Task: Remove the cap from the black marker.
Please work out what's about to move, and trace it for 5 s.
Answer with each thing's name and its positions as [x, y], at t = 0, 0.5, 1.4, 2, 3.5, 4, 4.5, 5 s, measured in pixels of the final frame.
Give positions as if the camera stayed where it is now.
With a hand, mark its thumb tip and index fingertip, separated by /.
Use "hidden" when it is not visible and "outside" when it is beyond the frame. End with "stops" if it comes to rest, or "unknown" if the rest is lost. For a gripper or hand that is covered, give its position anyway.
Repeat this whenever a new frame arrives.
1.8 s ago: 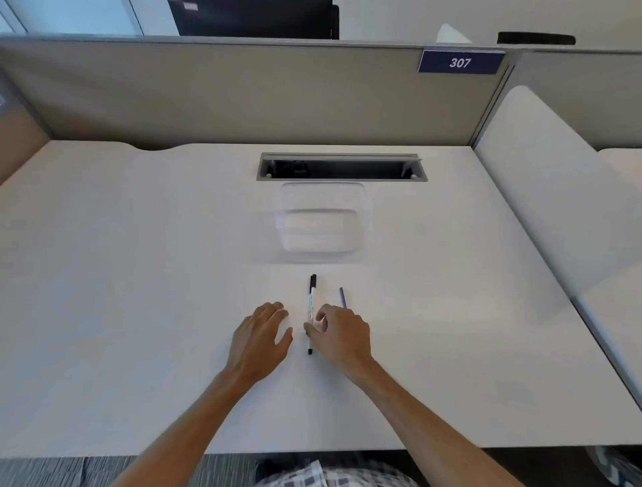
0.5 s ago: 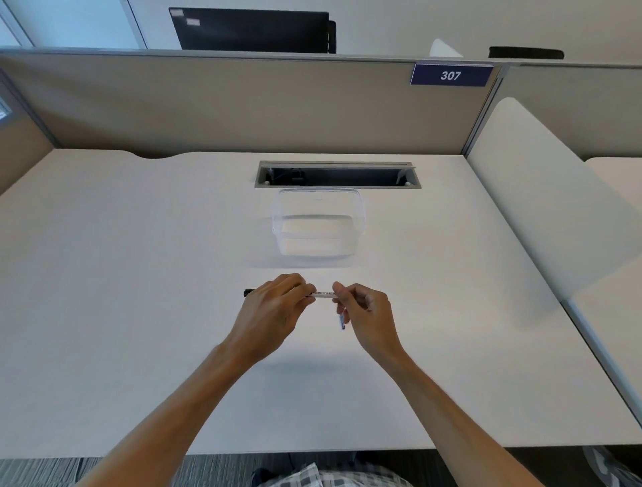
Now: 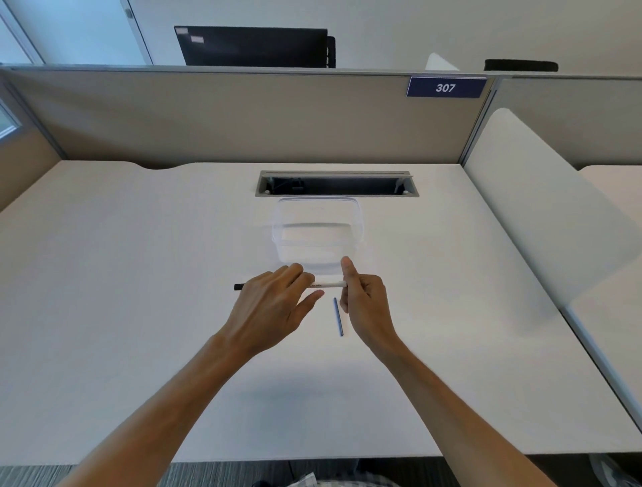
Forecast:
white marker with black cap: [292, 286] [291, 284] [297, 252] [303, 241] [298, 231] stops
left hand: [317, 289]/[305, 287] [325, 280]/[310, 286] [330, 257]/[321, 253] [338, 238]/[332, 252] [331, 234]/[322, 230] [331, 229]/[322, 245] [330, 230]/[323, 231] [332, 231]/[327, 230]
right hand: [344, 259]/[357, 305] [346, 250]/[359, 294] [356, 224]/[360, 275] [363, 205]/[370, 251] [353, 207]/[357, 251] stops

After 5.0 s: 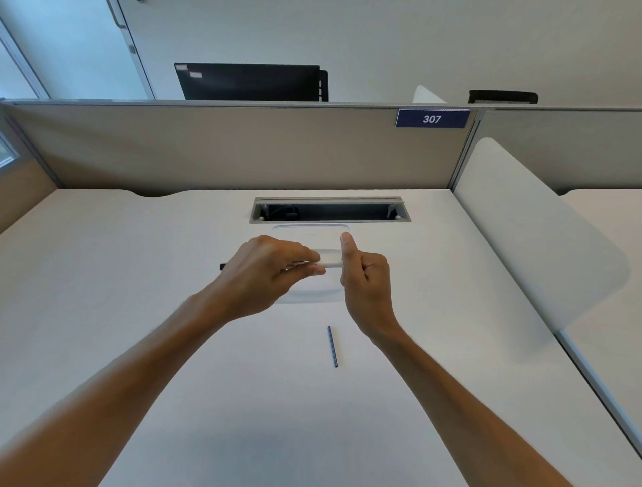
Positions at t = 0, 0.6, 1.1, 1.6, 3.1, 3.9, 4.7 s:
white marker with black cap: [287, 265] [283, 267] [281, 266] [291, 265] [274, 255] [271, 254] [275, 257]
left hand: [322, 265]/[318, 264] [314, 264]/[309, 270] [311, 267]/[310, 264] [311, 264]/[312, 277] [310, 265]/[310, 259] [306, 258]/[304, 257] [310, 262]/[310, 260]
right hand: [345, 238]/[350, 282] [336, 244]/[335, 280] [340, 251]/[337, 280] [340, 258]/[336, 269] [343, 249]/[333, 280] [342, 246]/[332, 265] [338, 244]/[334, 271]

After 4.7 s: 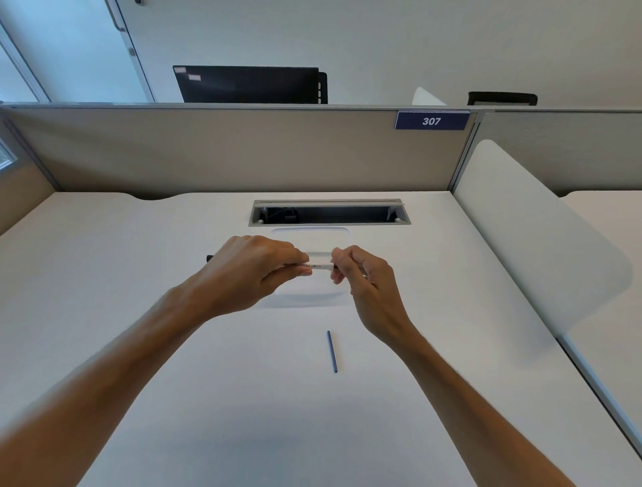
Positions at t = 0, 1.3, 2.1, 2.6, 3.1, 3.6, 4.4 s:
white marker with black cap: [273, 263] [270, 258] [268, 252] [266, 246] [264, 253] [262, 260] [262, 265]
short black end plug: hidden hidden [337, 247] [338, 248] [338, 255] [338, 261] [336, 269]
left hand: [308, 268]/[308, 265] [327, 263]/[341, 246] [322, 259]/[329, 249] [309, 253]/[317, 243] [308, 258]/[317, 250] [305, 265]/[315, 255] [302, 274]/[307, 264]
right hand: [337, 249]/[333, 277] [340, 228]/[341, 278] [342, 230]/[336, 266] [344, 245]/[339, 250] [347, 245]/[338, 264] [352, 253]/[343, 259] [345, 257]/[340, 268]

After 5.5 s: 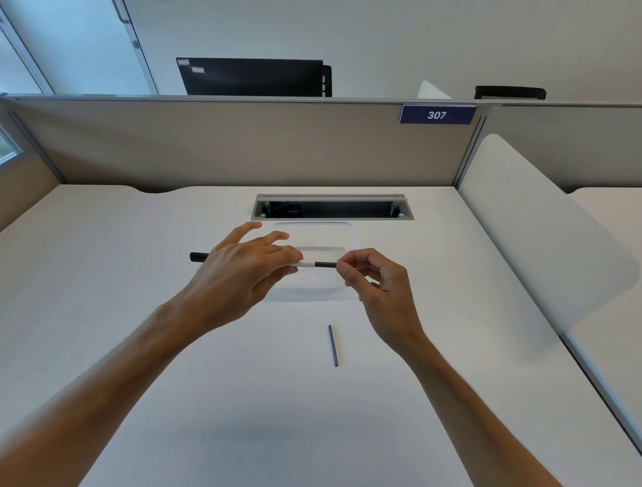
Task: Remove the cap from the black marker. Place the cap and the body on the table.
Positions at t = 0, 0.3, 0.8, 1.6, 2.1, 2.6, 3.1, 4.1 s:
white marker with black cap: [254, 261] [245, 262] [235, 266] [230, 282] [239, 293] [266, 296] [277, 303] [284, 294]
short black end plug: [327, 264] [328, 267] [308, 310] [298, 338] stops
left hand: [288, 270]/[296, 262] [278, 268]/[284, 262] [262, 269]/[271, 264] [255, 282]/[264, 277] [272, 296]/[282, 290] [282, 297]/[290, 290] [286, 301]/[291, 292] [217, 357]/[208, 328]
right hand: [340, 264]/[339, 266] [340, 278]/[341, 272] [312, 320]/[314, 321] [295, 348]/[300, 350] [304, 303]/[299, 301] [314, 293]/[311, 296] [291, 307]/[292, 302] [273, 315]/[276, 313]

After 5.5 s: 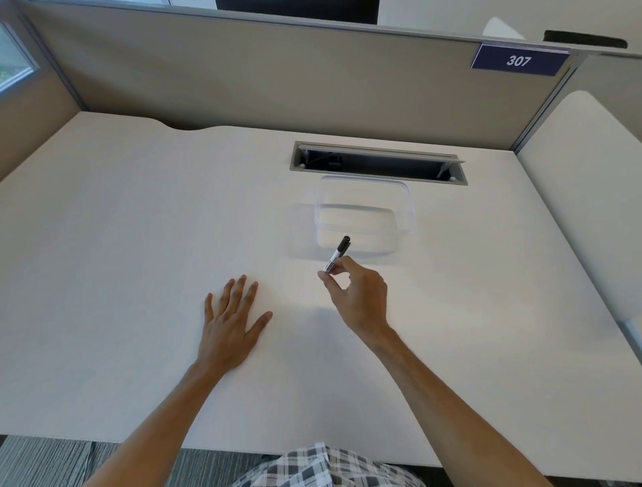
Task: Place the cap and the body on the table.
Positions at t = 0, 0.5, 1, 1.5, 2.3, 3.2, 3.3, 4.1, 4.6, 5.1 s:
white marker with black cap: [335, 258] [330, 272] [339, 262] [339, 265] [334, 267] [353, 226] [337, 233] [311, 288] [286, 292] [281, 301]
thin dark blue ink refill: hidden hidden hidden hidden [318, 298] [331, 293] stops
left hand: [266, 313]/[252, 282] [266, 313]/[252, 282] [265, 313]/[252, 282] [266, 313]/[253, 282] [265, 313]/[252, 283] [266, 314]/[253, 283] [267, 312]/[254, 284] [307, 293]/[305, 286] [282, 295]/[277, 297] [275, 303]/[271, 304]
right hand: [324, 271]/[332, 270] [322, 287]/[328, 289] [323, 279]/[331, 281] [326, 283]/[334, 290] [322, 283]/[329, 289] [346, 252]/[351, 259] [347, 258]/[350, 264] [327, 281]/[326, 289] [340, 283]/[337, 278] [333, 290]/[329, 290]

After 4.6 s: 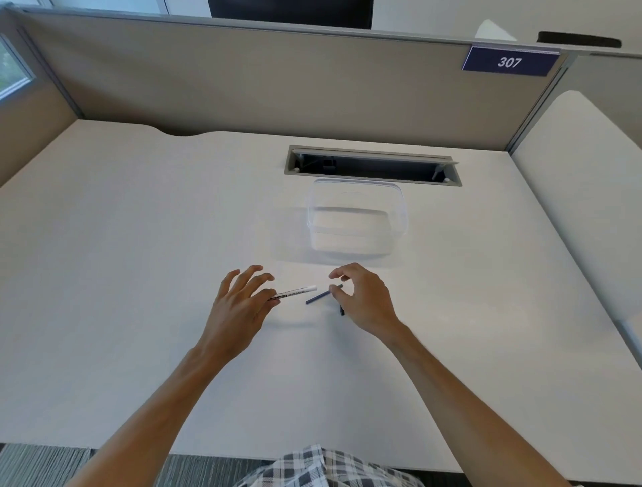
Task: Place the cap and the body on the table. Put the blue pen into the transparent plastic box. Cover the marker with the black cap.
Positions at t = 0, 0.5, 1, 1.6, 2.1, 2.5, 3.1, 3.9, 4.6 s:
white marker with black cap: [278, 296] [273, 305] [272, 305] [277, 295] [277, 301] [277, 307] [277, 308] [297, 298] [302, 307]
thin blue ink refill: [376, 321] [376, 321] [376, 321] [376, 321] [376, 321] [376, 321] [369, 303] [368, 298] [369, 303]
thin dark blue ink refill: [322, 295] [320, 296] [334, 252] [350, 223] stops
left hand: [273, 299]/[269, 301] [267, 307]/[263, 308] [268, 306]/[266, 309] [272, 295]/[271, 298] [276, 298]/[272, 304] [275, 303]/[272, 307] [272, 311]/[271, 314] [291, 299]/[290, 293] [295, 309]/[297, 302]
right hand: [332, 286]/[330, 281] [327, 293]/[322, 293] [338, 250]/[337, 249] [353, 199]/[353, 200] [366, 230]/[366, 231] [375, 294]/[379, 294] [380, 311]/[379, 313] [379, 308]/[374, 305] [381, 314]/[374, 311]

